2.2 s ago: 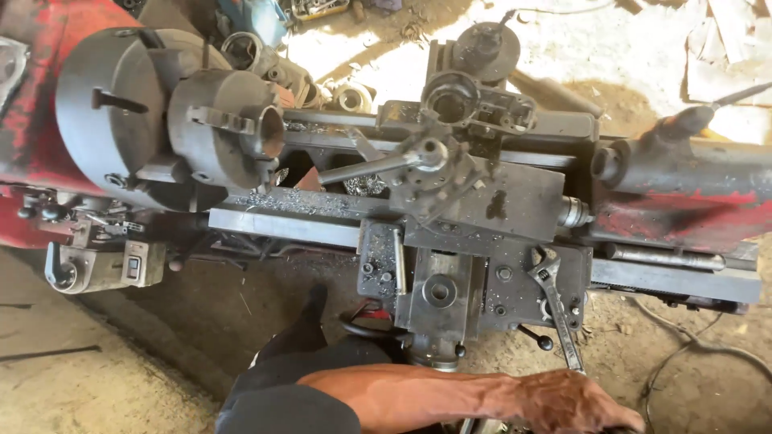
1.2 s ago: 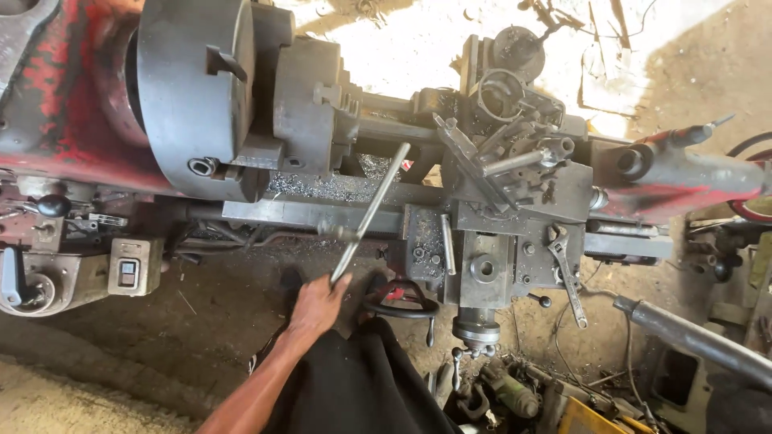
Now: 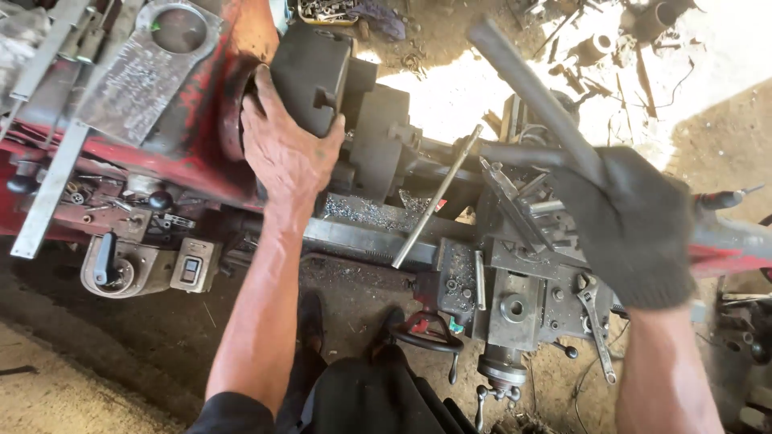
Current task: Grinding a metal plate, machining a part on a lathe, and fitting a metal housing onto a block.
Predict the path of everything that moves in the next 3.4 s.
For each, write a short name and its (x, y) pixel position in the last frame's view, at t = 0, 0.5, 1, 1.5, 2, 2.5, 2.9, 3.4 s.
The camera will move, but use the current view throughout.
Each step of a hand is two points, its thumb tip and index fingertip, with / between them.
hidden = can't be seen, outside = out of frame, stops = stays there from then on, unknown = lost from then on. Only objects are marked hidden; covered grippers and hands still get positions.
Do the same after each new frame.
T-shaped chuck key with rebar handle: (549, 121) (391, 58) (377, 100) (384, 110) (377, 99) (373, 107) (376, 111) (375, 221)
left hand: (340, 124)/(257, 69) (332, 187)/(246, 147) (348, 112)/(323, 141) (265, 92)/(295, 117) (235, 2)/(256, 40) unknown
right hand: (570, 165)/(573, 198) (404, 82)/(425, 92) (386, 122)/(381, 72) (404, 108)/(467, 85) (425, 100)/(479, 127) (434, 119)/(467, 161) (434, 109)/(468, 155) (392, 244)/(411, 236)

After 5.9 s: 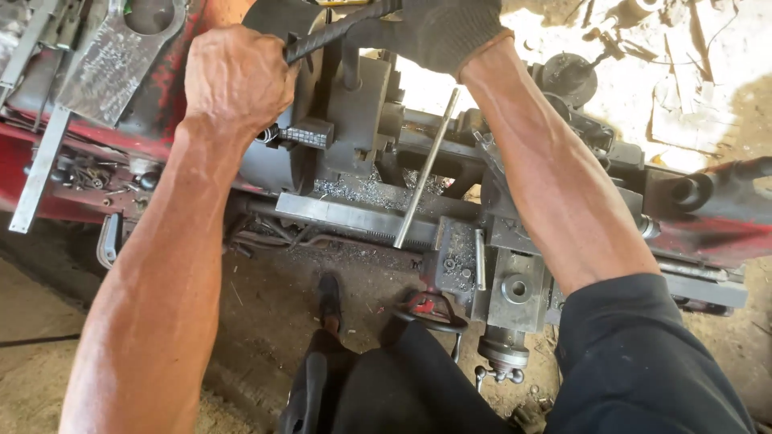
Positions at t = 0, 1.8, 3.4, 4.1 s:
T-shaped chuck key with rebar handle: (347, 29) (351, 33) (443, 242) (410, 192)
left hand: (294, 63)/(260, 78) (302, 36)/(264, 30) (325, 217)/(282, 206) (297, 289)/(293, 283)
right hand: (349, 38)/(375, 20) (352, 37)/outside (432, 254)/(422, 255) (409, 168)/(399, 175)

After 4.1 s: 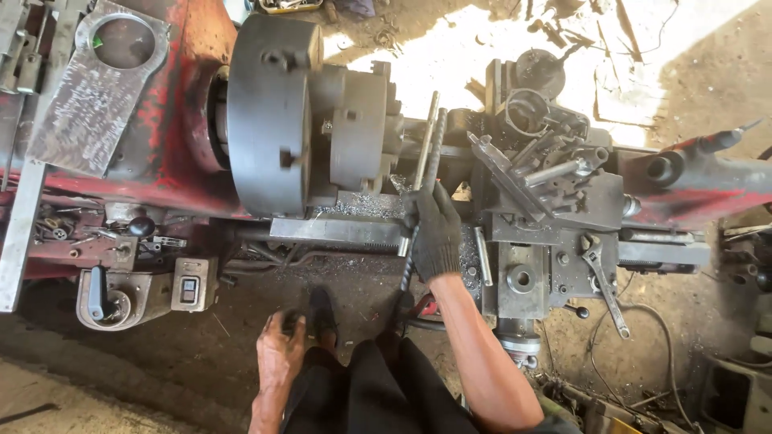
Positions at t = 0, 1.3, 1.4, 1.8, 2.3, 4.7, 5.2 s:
T-shaped chuck key with rebar handle: (420, 211) (332, 254) (314, 260) (243, 224) hidden hidden hidden
left hand: (302, 320)/(297, 314) (345, 306)/(330, 305) (329, 308)/(320, 311) (245, 255)/(254, 270) (256, 214)/(249, 220) unknown
right hand: (415, 187)/(406, 195) (312, 256)/(317, 247) (301, 274)/(297, 263) (306, 279)/(309, 271) (376, 307)/(376, 303) outside outside

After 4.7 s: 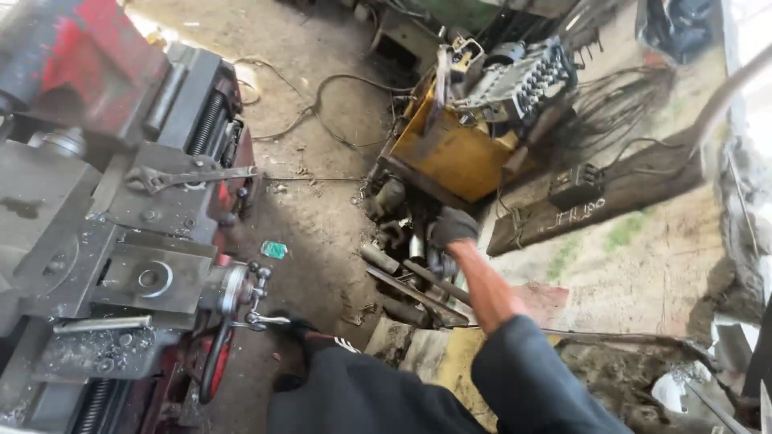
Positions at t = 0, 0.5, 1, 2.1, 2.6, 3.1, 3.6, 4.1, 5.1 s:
flat metal plate with round hole: hidden hidden hidden hidden outside (178, 399) (334, 238) (453, 152) (390, 142)
cast aluminium housing with round bore: (434, 241) (476, 204) (453, 231) hidden (191, 285) (213, 291) (400, 257) (477, 213) (463, 161)
right hand: (434, 228)/(439, 226) (518, 207)/(511, 196) (459, 206)/(469, 203) unknown

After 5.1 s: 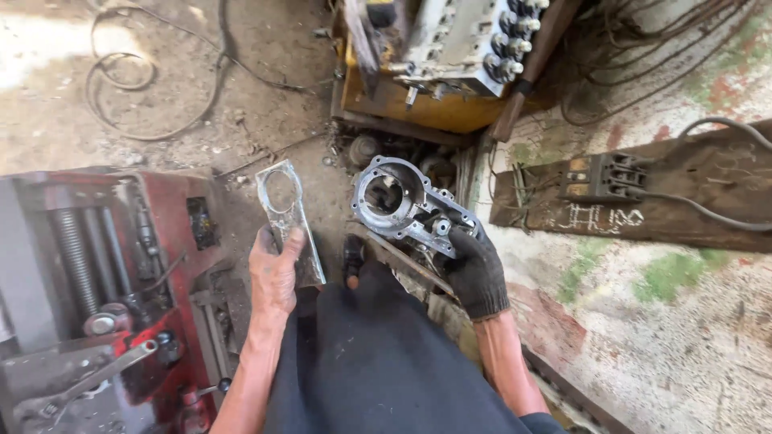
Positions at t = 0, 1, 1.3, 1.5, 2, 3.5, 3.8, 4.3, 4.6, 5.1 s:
flat metal plate with round hole: (291, 223) (229, 213) (244, 201) (256, 206) hidden hidden hidden hidden hidden hidden
cast aluminium housing with round bore: (413, 210) (308, 215) (319, 216) (341, 212) (342, 236) (333, 255) (333, 258) (327, 259) (327, 259) (318, 269)
left hand: (307, 234)/(285, 225) (306, 247)/(295, 224) (316, 241)/(302, 218) (307, 266)/(296, 213) (280, 242)/(283, 230) (265, 259)/(262, 238) (264, 260)/(264, 249) (257, 263)/(258, 254) (254, 263)/(259, 254) (248, 274)/(249, 266)
right hand: (445, 234)/(448, 216) (363, 218)/(369, 207) (367, 219)/(382, 189) (398, 219)/(399, 202) (396, 229)/(394, 206) (373, 243)/(371, 221) (373, 244)/(374, 225) (366, 244)/(370, 226) (368, 243)/(372, 225) (369, 251)/(366, 223)

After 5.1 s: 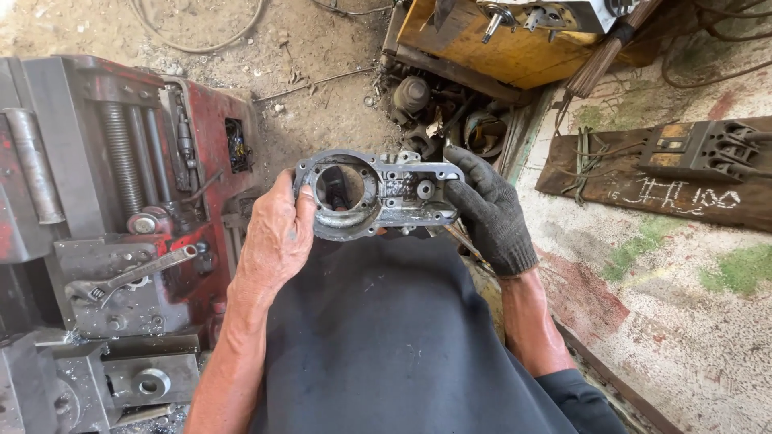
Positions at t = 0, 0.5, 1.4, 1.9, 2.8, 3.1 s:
cast aluminium housing with round bore: (376, 195) (383, 202) (391, 213) (369, 245) (328, 331) (316, 378)
left hand: (302, 189)/(302, 183) (320, 193)/(321, 185) (336, 213)/(330, 215) (315, 261)/(312, 262) (289, 357)/(291, 341) (275, 421)/(278, 395)
right hand: (440, 182)/(437, 152) (456, 187)/(452, 160) (460, 189)/(454, 165) (428, 204)/(417, 180) (368, 287)/(357, 264) (348, 324)/(343, 299)

